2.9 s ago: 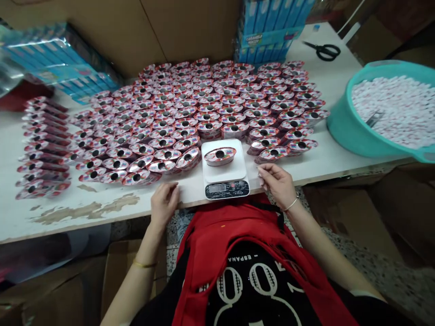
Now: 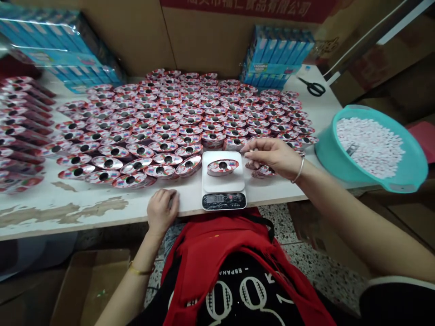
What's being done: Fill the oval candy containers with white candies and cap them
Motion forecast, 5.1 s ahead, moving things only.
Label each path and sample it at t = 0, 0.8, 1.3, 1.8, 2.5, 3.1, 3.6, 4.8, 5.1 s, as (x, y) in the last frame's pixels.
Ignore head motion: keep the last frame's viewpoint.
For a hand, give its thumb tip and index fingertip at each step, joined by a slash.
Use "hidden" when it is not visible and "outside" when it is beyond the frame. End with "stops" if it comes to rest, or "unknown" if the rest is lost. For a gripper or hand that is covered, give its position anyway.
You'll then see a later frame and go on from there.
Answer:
oval pink candy container: (223, 167) (223, 167) (223, 167) (223, 167) (223, 167) (223, 167) (223, 167) (42, 177) (42, 171)
handful of white candies: (247, 152) (227, 159) (250, 159) (232, 161) (232, 164) hidden hidden hidden hidden
left hand: (177, 195)/(177, 193) (178, 195)/(177, 193) (178, 195)/(177, 193) (177, 195)/(177, 192) (178, 195)/(177, 192) (177, 195)/(177, 192) (191, 193)/(188, 179) (34, 183)/(34, 170) outside
right hand: (245, 156)/(243, 153) (224, 163)/(217, 157) (247, 153)/(249, 160) (228, 164)/(227, 163) (228, 166)/(231, 169) (231, 185)/(232, 166) (252, 173)/(253, 154) unknown

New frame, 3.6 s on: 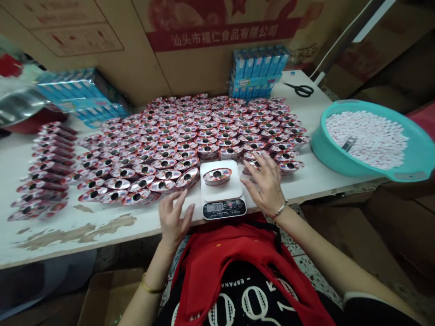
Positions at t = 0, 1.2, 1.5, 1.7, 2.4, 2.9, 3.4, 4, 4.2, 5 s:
oval pink candy container: (217, 176) (67, 201) (68, 195) stops
oval pink candy container: (35, 213) (35, 213) (29, 215) (39, 212) (217, 173) stops
handful of white candies: hidden hidden hidden hidden hidden hidden (363, 136) (220, 169) (221, 171) (234, 165)
left hand: (191, 203)/(187, 190) (62, 206)/(63, 196) (31, 214)/(27, 207) (31, 220)/(28, 219) (223, 178)/(221, 161) (186, 194)/(184, 187) (185, 204)/(185, 199) stops

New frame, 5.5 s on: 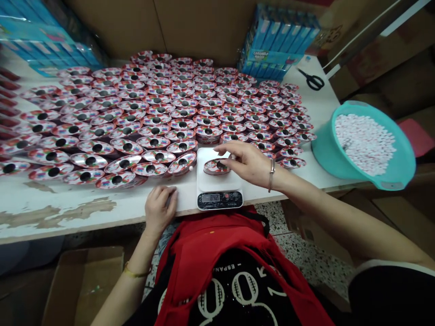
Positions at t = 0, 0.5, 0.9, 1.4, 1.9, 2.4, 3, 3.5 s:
handful of white candies: (224, 157) (246, 165) (251, 172) (234, 158) (263, 170) (259, 176) (249, 177) (231, 184)
left hand: (176, 193)/(176, 190) (179, 192)/(176, 186) (185, 189)/(185, 185) (206, 170)/(216, 161) (194, 175)/(209, 164) (176, 194)/(178, 185) (218, 176)/(219, 156) (216, 175)/(222, 165)
right hand: (222, 160)/(213, 155) (250, 161)/(249, 157) (251, 170)/(247, 166) (233, 155)/(225, 152) (268, 166)/(262, 163) (258, 170)/(254, 170) (251, 170)/(247, 172) (234, 171)/(230, 174)

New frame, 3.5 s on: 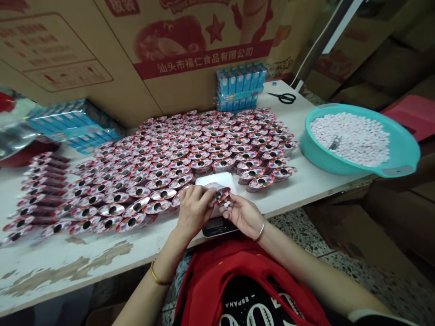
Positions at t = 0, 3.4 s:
oval pink candy container: (17, 236) outside
left hand: (212, 200)/(216, 190) outside
right hand: (227, 193)/(223, 197) (227, 208)/(229, 199)

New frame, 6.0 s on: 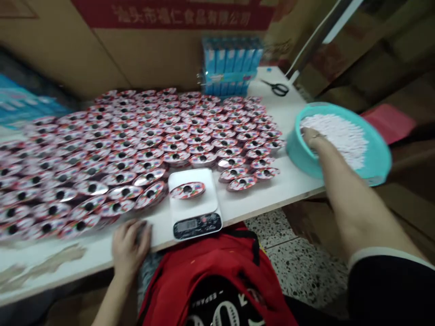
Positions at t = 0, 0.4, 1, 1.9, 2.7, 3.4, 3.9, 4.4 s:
handful of white candies: hidden (323, 144) (193, 184) (194, 187) (185, 189) (190, 190) (206, 189) (196, 191)
right hand: (296, 141)/(295, 138) (321, 132)/(326, 135) (187, 189)/(187, 193) (185, 187)/(188, 185) (181, 193)/(182, 191) (185, 192)/(185, 193) (202, 187)/(202, 182) (187, 188)/(200, 192)

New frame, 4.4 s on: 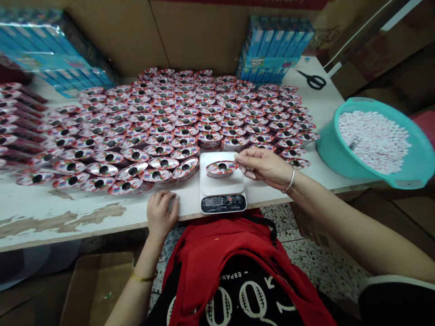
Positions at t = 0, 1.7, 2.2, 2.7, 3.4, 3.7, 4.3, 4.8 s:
oval pink candy container: (222, 168) (34, 98) hidden hidden hidden hidden hidden hidden
oval pink candy container: outside outside outside outside (221, 167) stops
handful of white candies: (241, 161) hidden hidden hidden (257, 201) (253, 190) (225, 164) (223, 154)
left hand: (177, 199)/(175, 196) (46, 104)/(38, 96) outside outside (215, 180)/(215, 162) (175, 203)/(174, 196) stops

